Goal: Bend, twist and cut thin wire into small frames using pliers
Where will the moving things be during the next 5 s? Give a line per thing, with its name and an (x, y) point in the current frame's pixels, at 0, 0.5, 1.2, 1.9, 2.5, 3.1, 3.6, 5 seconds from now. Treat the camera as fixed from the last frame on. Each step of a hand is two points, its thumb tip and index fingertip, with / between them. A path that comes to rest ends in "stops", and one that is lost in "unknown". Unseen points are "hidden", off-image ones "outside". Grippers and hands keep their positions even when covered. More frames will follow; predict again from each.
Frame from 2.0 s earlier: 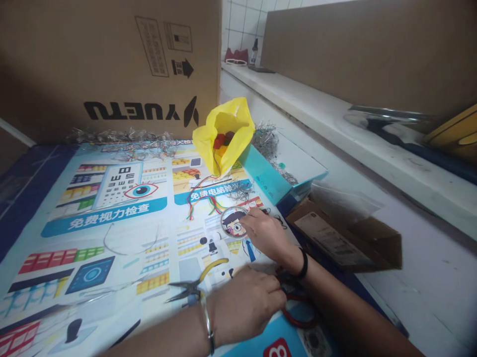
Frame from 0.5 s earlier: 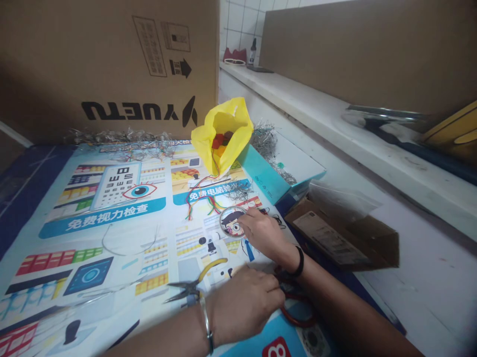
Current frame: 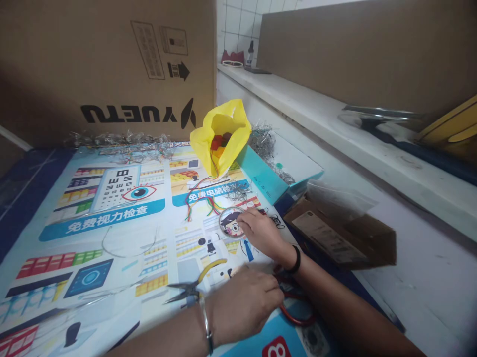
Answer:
long thin silver wire: (110, 294) (110, 294) (132, 288) (137, 231) (138, 240) stops
short thin wire piece: hidden (243, 210) (217, 204) (144, 212) (153, 228) (153, 232) stops
left hand: (279, 304)/(280, 307) (283, 303)/(286, 305) (197, 279)/(202, 277) (81, 252)/(99, 244) (86, 252)/(103, 246) (88, 254)/(101, 254) stops
right hand: (243, 221)/(239, 225) (248, 215)/(244, 218) (225, 210)/(219, 206) (147, 214)/(151, 214) (159, 228)/(157, 231) (158, 231)/(156, 235) stops

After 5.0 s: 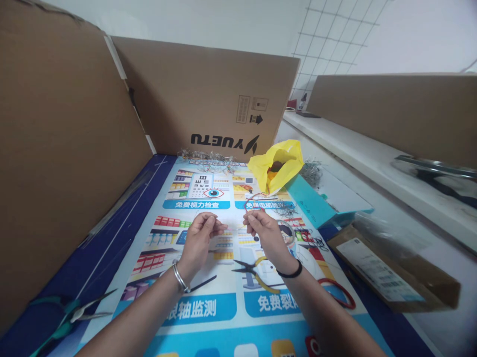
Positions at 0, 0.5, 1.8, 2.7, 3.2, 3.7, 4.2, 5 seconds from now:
yellow-handled needle-nose pliers: (253, 269) (253, 269) (253, 269) (253, 269) (253, 269) (256, 272) (260, 256) (261, 260)
long thin silver wire: (219, 225) (221, 225) (229, 235) (239, 247) (239, 246) (238, 242) (237, 240) (240, 247)
short thin wire piece: (244, 215) (246, 213) (241, 234) (243, 236) hidden hidden hidden hidden
left hand: (216, 217)/(216, 218) (217, 218)/(221, 217) (226, 229)/(228, 237) (243, 252)/(238, 248) (242, 256)/(244, 237) (239, 250)/(239, 231) (237, 250)/(240, 230) (239, 257)/(245, 238)
right hand: (249, 215)/(245, 220) (256, 214)/(251, 213) (246, 235)/(240, 237) (248, 238)/(240, 236) (245, 241)/(237, 239) (269, 285)/(256, 264) (268, 269)/(257, 254) (263, 257)/(257, 271)

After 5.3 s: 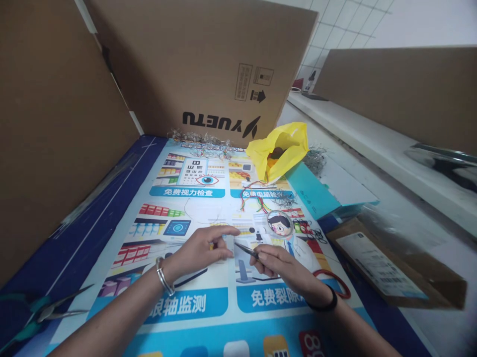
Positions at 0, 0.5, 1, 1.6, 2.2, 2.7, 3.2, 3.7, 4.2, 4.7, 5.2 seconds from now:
long thin silver wire: (234, 243) (234, 244) (234, 243) (234, 244) (234, 244) (238, 245) (241, 248) (243, 248) (239, 242) (232, 240) (232, 243)
left hand: (232, 255)/(239, 234) (232, 253)/(238, 234) (232, 254)/(239, 235) (233, 254)/(239, 236) (233, 254)/(239, 237) (237, 256)/(242, 235) (241, 261)/(246, 237) (242, 265)/(247, 236) (237, 254)/(240, 227) (228, 248)/(236, 231) (228, 251)/(237, 233)
right hand: (259, 254)/(252, 267) (259, 257)/(251, 269) (260, 256)/(251, 267) (259, 256)/(252, 268) (259, 255)/(252, 268) (260, 257)/(253, 252) (259, 256)/(260, 247) (261, 254)/(261, 247) (261, 254)/(256, 249) (256, 257)/(251, 249) (251, 263)/(248, 250)

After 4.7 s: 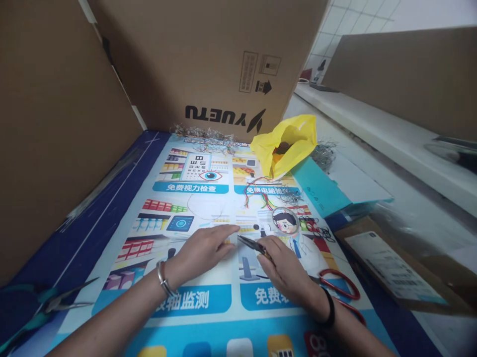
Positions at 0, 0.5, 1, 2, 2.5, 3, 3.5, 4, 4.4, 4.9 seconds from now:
yellow-handled needle-nose pliers: (259, 248) (256, 251) (246, 246) stops
long thin silver wire: (236, 237) (236, 240) (238, 244) (238, 249) (239, 251) (239, 255) (240, 251) (240, 248) (238, 242) (241, 234)
left hand: (231, 245)/(240, 228) (232, 248)/(240, 230) (230, 255)/(247, 239) (232, 252)/(239, 255) (234, 252)/(241, 257) (240, 259)/(244, 257) (241, 254)/(245, 254) (239, 250)/(243, 250) (233, 241)/(235, 245) (232, 237)/(246, 228)
right hand: (260, 255)/(255, 247) (255, 261)/(252, 247) (243, 241)/(244, 248) (243, 255)/(248, 256) (244, 255)/(248, 258) (243, 257)/(247, 262) (243, 252)/(245, 257) (243, 247)/(241, 255) (247, 240)/(245, 242) (251, 237)/(249, 239)

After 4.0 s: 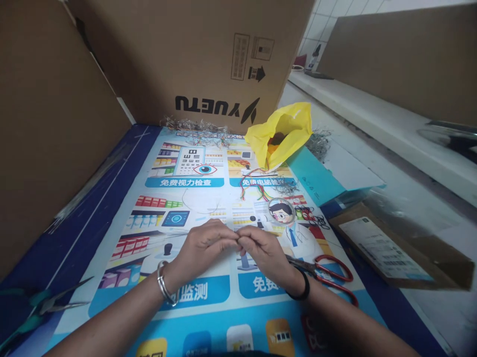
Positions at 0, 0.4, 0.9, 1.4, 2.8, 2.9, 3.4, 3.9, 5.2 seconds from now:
long thin silver wire: (236, 240) (234, 234) (238, 226) (235, 232) (235, 234) stops
left hand: (235, 241)/(239, 242) (230, 233)/(231, 237) (228, 229)/(242, 219) (231, 234)/(232, 239) (229, 235)/(232, 239) (230, 236)/(232, 239) (228, 239)/(230, 242) (228, 240)/(230, 241) (230, 237)/(237, 241)
right hand: (239, 238)/(238, 246) (243, 232)/(242, 234) (247, 229)/(246, 230) (246, 232)/(244, 232) (244, 235)/(241, 237) (242, 237)/(240, 240) (239, 243)/(241, 247) (239, 243)/(242, 247) (242, 238)/(240, 239)

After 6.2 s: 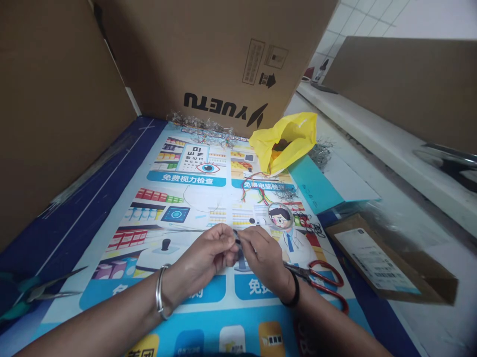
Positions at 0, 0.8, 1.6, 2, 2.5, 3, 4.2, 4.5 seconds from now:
long thin silver wire: (224, 232) (224, 233) (223, 233) (226, 233) (228, 232) (231, 237) (233, 232) (234, 232)
left hand: (239, 239)/(231, 240) (238, 242)/(229, 245) (237, 235)/(232, 242) (230, 233)/(233, 238) (234, 229)/(233, 235) (237, 235)/(233, 238) (233, 234)/(232, 246) (233, 233)/(231, 246)

